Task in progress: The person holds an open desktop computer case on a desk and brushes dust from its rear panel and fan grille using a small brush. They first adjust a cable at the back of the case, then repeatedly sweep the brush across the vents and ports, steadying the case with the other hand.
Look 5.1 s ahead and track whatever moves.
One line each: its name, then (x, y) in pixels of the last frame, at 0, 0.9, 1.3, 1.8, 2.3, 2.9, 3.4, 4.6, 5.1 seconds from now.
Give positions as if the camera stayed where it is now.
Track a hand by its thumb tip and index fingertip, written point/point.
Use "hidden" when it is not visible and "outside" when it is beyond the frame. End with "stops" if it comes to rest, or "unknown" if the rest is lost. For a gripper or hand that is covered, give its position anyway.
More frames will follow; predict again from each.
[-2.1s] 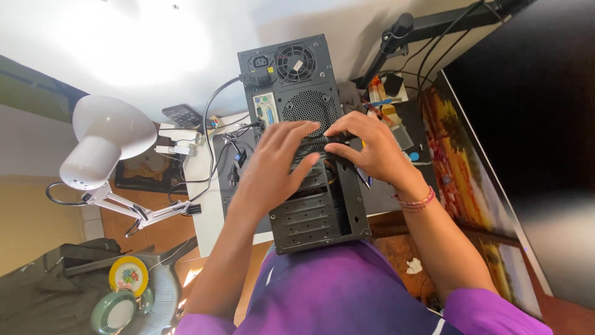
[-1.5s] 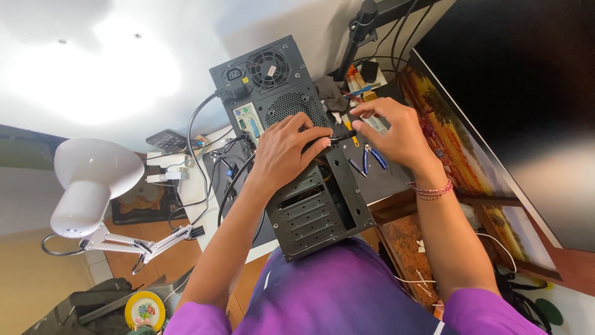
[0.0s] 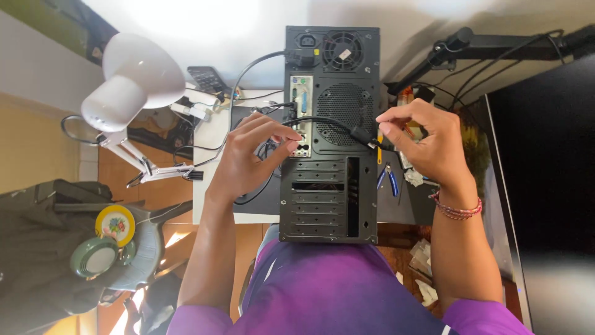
black cable with USB plug: (290, 122) (276, 130) (276, 130) (276, 130) (276, 130) (276, 130) (267, 134) (267, 142) (267, 152)
red toothbrush with white bristles: hidden (411, 116) (411, 116) (403, 113) (412, 128) (414, 148) (417, 141) (388, 125) (382, 141)
left hand: (297, 144)/(296, 137) (407, 133)/(409, 121) (395, 132)/(395, 123) (399, 123)/(399, 114) (404, 122)/(404, 114) (454, 87)/(456, 83) (375, 136)/(376, 125) (345, 133)/(341, 126) (338, 134)/(341, 138)
right hand: (384, 125)/(385, 118) (428, 130)/(429, 128) (397, 128)/(397, 124) (386, 138)/(393, 121) (399, 141)/(402, 130) (406, 163)/(407, 153) (396, 158)/(392, 159) (394, 139)/(391, 133) (387, 158)/(394, 141)

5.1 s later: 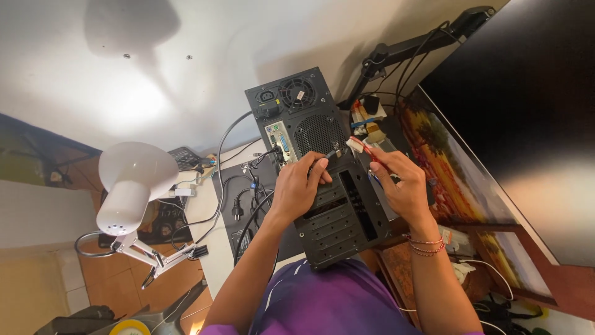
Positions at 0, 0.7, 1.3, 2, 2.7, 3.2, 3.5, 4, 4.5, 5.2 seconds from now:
red toothbrush with white bristles: (369, 154) (365, 153) (356, 144) (357, 146) (356, 149) (358, 147) (359, 146) (359, 149) (357, 150) (353, 141)
left hand: (325, 160)/(326, 162) (338, 155)/(333, 157) (338, 161)/(330, 156) (332, 162)/(328, 158) (331, 158)/(326, 158) (329, 160)/(325, 158) (330, 159)/(326, 159) (331, 160)/(326, 159) (334, 158)/(329, 154) (327, 162)/(327, 144)
right hand: (372, 163)/(371, 148) (367, 157)/(362, 146) (363, 148)/(359, 139) (365, 148)/(362, 139) (363, 148)/(360, 141) (364, 147)/(361, 138) (365, 147)/(361, 138) (364, 147)/(360, 138) (362, 149)/(358, 140) (363, 144)/(355, 136)

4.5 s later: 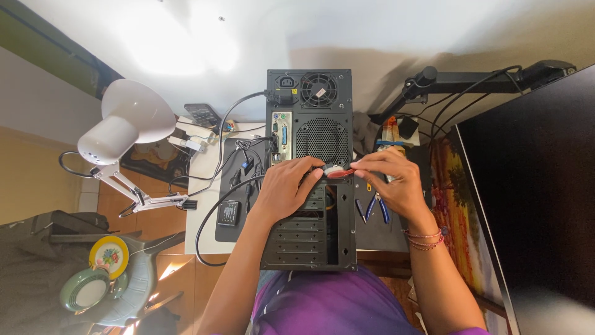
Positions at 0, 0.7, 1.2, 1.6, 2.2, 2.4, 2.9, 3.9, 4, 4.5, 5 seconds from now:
red toothbrush with white bristles: (350, 172) (348, 162) (344, 162) (347, 164) (337, 174) (336, 175) (339, 175) (346, 168) (338, 176) (345, 173) (349, 167)
left hand: (321, 170)/(319, 164) (313, 172)/(321, 154) (315, 169)/(317, 152) (317, 169)/(321, 150) (317, 172)/(323, 152) (316, 171)/(323, 152) (314, 166)/(323, 152) (309, 162)/(319, 150) stops

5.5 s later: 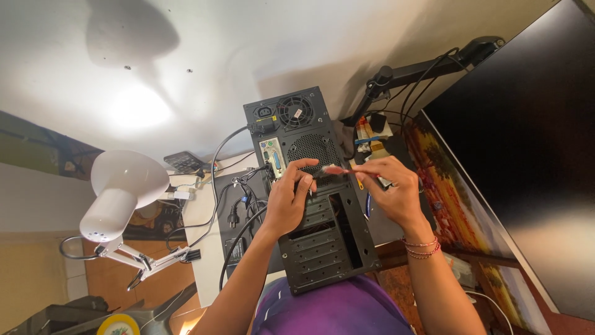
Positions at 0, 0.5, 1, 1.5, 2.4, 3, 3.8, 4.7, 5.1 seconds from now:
left hand: (309, 175)/(314, 162) (312, 177)/(317, 163) (310, 176)/(315, 163) (313, 180)/(317, 168) (316, 176)/(319, 176) (312, 175)/(316, 174) (317, 176)/(319, 175) (319, 177)/(319, 175) (327, 185)/(324, 182)

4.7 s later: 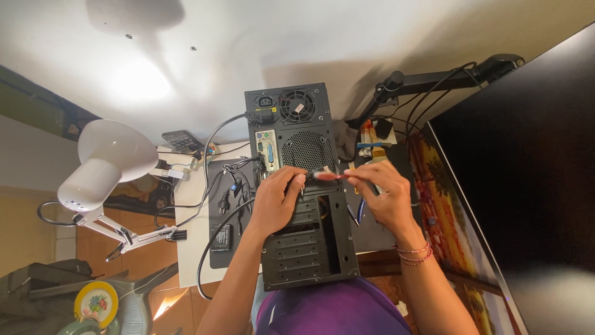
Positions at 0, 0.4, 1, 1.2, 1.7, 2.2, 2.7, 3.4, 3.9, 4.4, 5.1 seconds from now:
black cable with USB plug: (240, 207) (236, 207) (237, 205) (241, 203) (243, 199) (243, 199) (243, 202) (243, 202) (243, 201) (240, 202) (230, 195)
red toothbrush with white bristles: (338, 177) (333, 184) (334, 178) (333, 181) (334, 181) (332, 180) (336, 177) (331, 183) (355, 169) (336, 184) (334, 175)
left hand: (302, 176)/(304, 174) (309, 186)/(307, 182) (313, 186)/(306, 179) (313, 188)/(307, 181) (312, 187)/(307, 181) (311, 185)/(306, 178) (311, 186)/(305, 178) (311, 188)/(306, 180) (312, 186)/(307, 178) (311, 184)/(308, 176) (307, 177)/(303, 167)
right hand: (349, 182)/(347, 173) (346, 181)/(345, 172) (344, 186)/(345, 177) (343, 188)/(344, 179) (343, 190)/(345, 182) (342, 188)/(343, 179) (345, 185)/(346, 177) (343, 185)/(345, 177) (358, 179)/(361, 172) (325, 187)/(324, 170) (345, 180)/(345, 172)

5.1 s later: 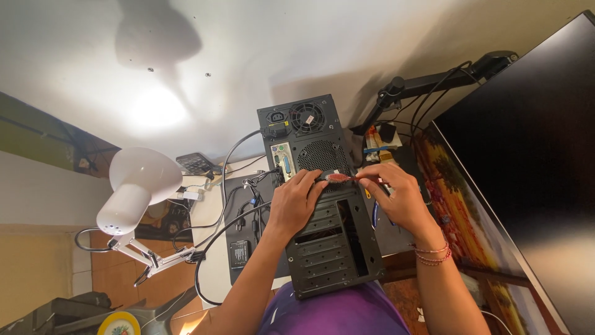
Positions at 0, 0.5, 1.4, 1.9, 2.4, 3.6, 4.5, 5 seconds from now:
red toothbrush with white bristles: (351, 178) (339, 183) (349, 178) (346, 181) (344, 180) (344, 179) (354, 178) (350, 180)
left hand: (325, 183)/(319, 174) (327, 188)/(322, 178) (319, 187)/(317, 183) (312, 184)/(311, 178) stops

